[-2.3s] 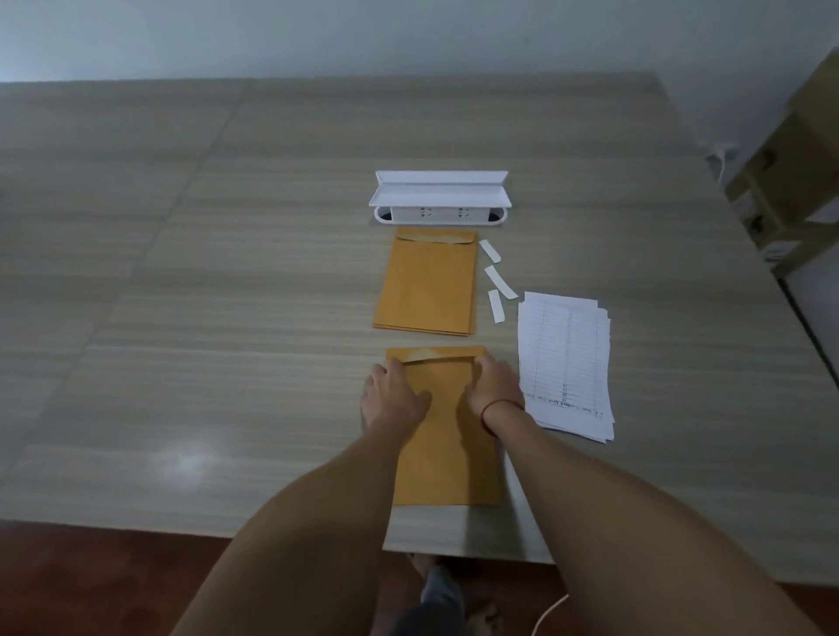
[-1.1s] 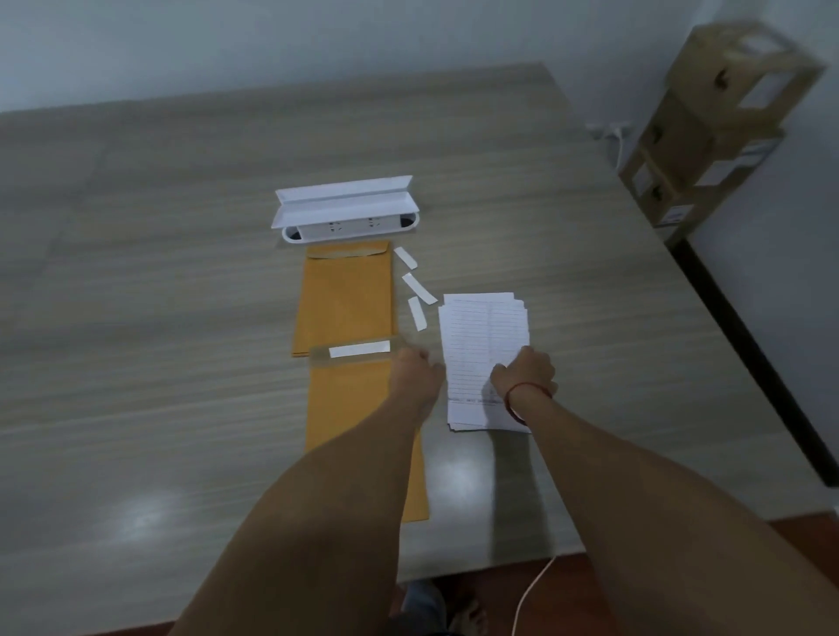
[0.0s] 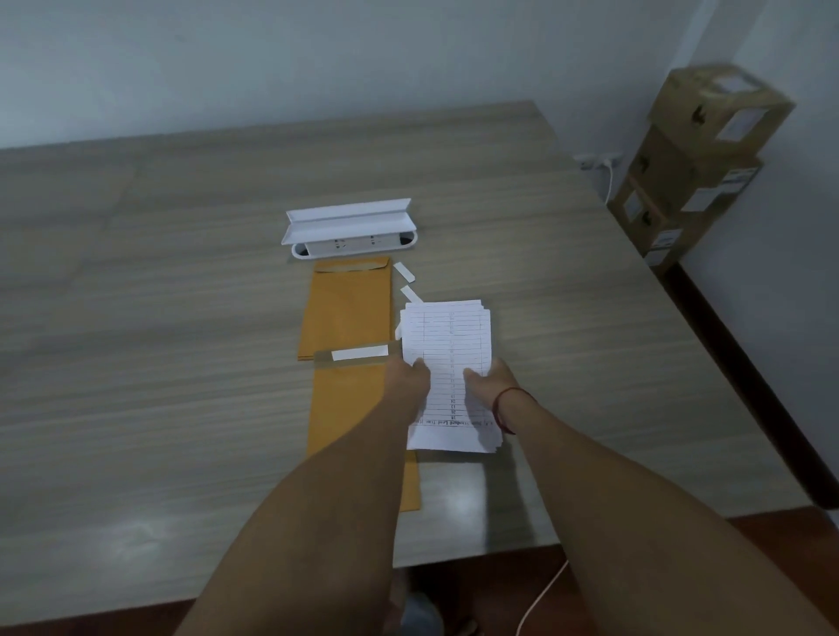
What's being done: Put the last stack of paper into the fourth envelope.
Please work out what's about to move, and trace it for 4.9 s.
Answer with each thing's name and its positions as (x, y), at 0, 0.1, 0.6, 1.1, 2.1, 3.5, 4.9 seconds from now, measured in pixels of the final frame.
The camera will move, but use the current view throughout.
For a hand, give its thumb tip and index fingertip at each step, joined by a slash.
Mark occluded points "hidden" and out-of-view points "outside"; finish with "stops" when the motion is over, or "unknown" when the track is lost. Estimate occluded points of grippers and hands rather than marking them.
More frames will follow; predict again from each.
orange envelope: (351, 417) (351, 417) (351, 417) (337, 417) (336, 409) (339, 393) (350, 380)
stack of printed paper: (450, 375) (437, 367) (358, 359) (391, 300) (363, 289) (360, 318) (347, 309)
left hand: (416, 358)/(414, 349) (400, 355)/(397, 347) (322, 342)/(323, 342) (338, 375)/(331, 363) (355, 392)/(341, 362) (349, 345)/(345, 347) (341, 339)/(342, 343)
right hand: (465, 368)/(470, 365) (450, 363)/(459, 361) (384, 361)/(384, 363) (422, 315)/(422, 313) (389, 307)/(388, 304) (392, 322)/(392, 329) (378, 300)/(381, 301)

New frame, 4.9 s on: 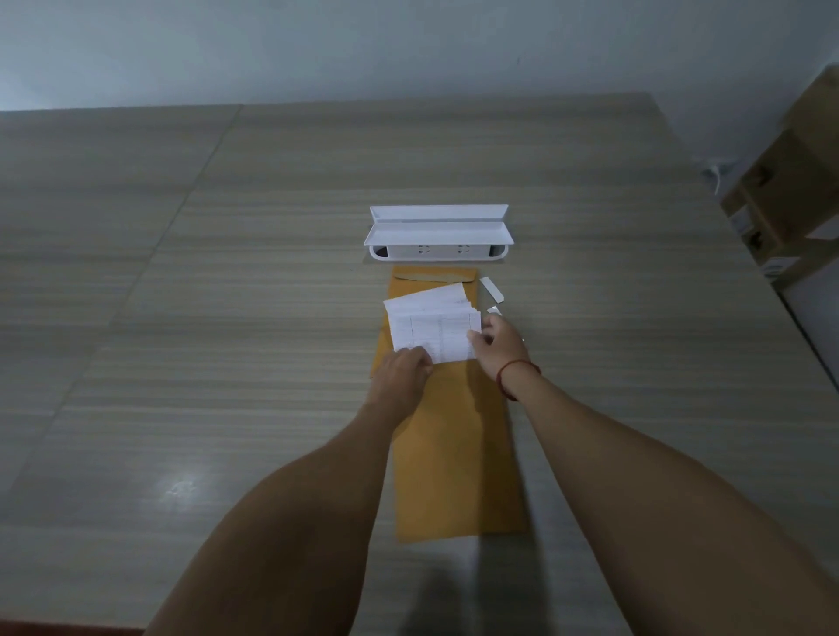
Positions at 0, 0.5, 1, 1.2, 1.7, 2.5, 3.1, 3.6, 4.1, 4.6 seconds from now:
orange envelope: (454, 443) (444, 454) (440, 454) (443, 450) (442, 452) (436, 458) (440, 460) (441, 469) (447, 483) (448, 487)
stack of printed paper: (437, 336) (435, 353) (439, 356) (436, 353) (430, 354) (433, 367) hidden hidden hidden hidden
white adhesive backing strip: (429, 372) (429, 372) (429, 372) (429, 372) (429, 372) (429, 372) (429, 372) (429, 372) (445, 385) (445, 384)
left hand: (424, 367)/(424, 370) (421, 374)/(421, 378) (419, 367)/(419, 371) (423, 367)/(422, 369) (419, 370)/(420, 375) (420, 372)/(417, 369) (423, 372)/(422, 377) (425, 376)/(427, 380) (433, 402)/(421, 386) (433, 406)/(414, 379)
right hand: (471, 329)/(472, 327) (469, 360)/(472, 357) (467, 358)/(471, 367) (458, 356)/(465, 353) (443, 350)/(451, 340) (457, 367)/(444, 362) (475, 369)/(445, 379) (459, 383)/(450, 384) (471, 396)/(462, 397) (467, 374)/(480, 367)

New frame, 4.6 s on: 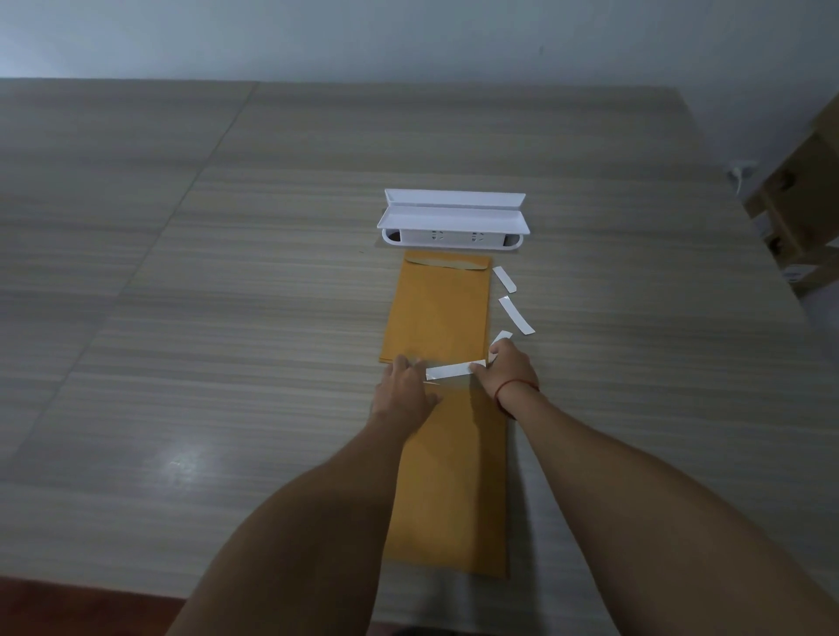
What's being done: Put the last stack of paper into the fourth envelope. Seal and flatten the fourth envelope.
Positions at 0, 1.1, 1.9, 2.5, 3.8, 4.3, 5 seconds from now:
orange envelope: (451, 473) (451, 471) (451, 476) (450, 477) (452, 479) (441, 412) (441, 310)
white adhesive backing strip: (454, 370) (542, 339) stops
left hand: (440, 392)/(421, 364) (439, 392)/(430, 355) (433, 427)/(428, 396) (429, 429)/(430, 393) (438, 453)/(382, 438) (430, 384)/(381, 377) (430, 291)/(388, 286)
right hand: (476, 362)/(489, 356) (488, 357)/(486, 353) (484, 428)/(466, 397) (458, 441)/(449, 394) (490, 461)/(496, 458) (458, 394)/(493, 384) (446, 287)/(481, 296)

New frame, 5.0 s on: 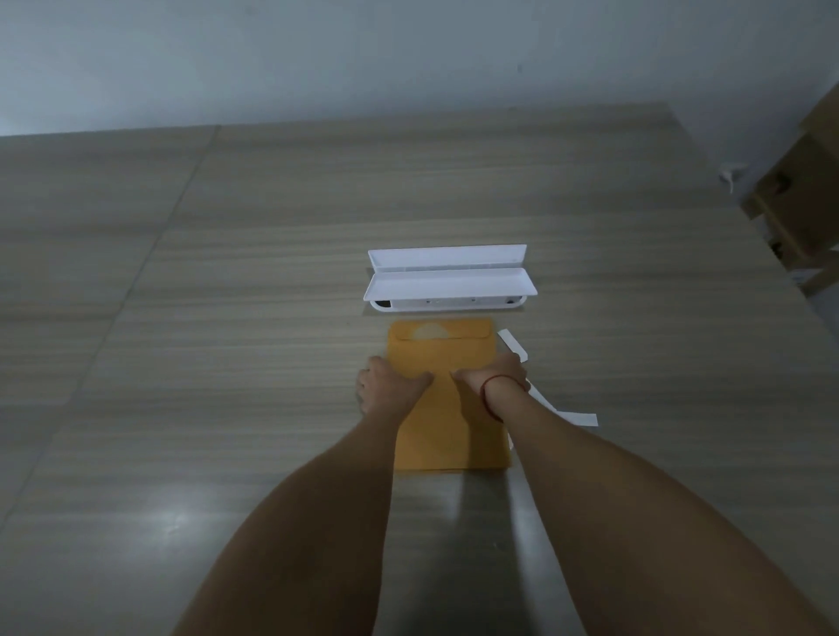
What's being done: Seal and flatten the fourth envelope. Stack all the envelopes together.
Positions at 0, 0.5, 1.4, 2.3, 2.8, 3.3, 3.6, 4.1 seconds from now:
orange envelope: (446, 392) (430, 434) (471, 492) hidden hidden hidden hidden hidden
left hand: (431, 372)/(382, 365) (439, 430)/(367, 402) (467, 510)/(389, 466) unknown
right hand: (449, 367)/(489, 368) (427, 440)/(463, 401) (508, 504)/(534, 483) unknown

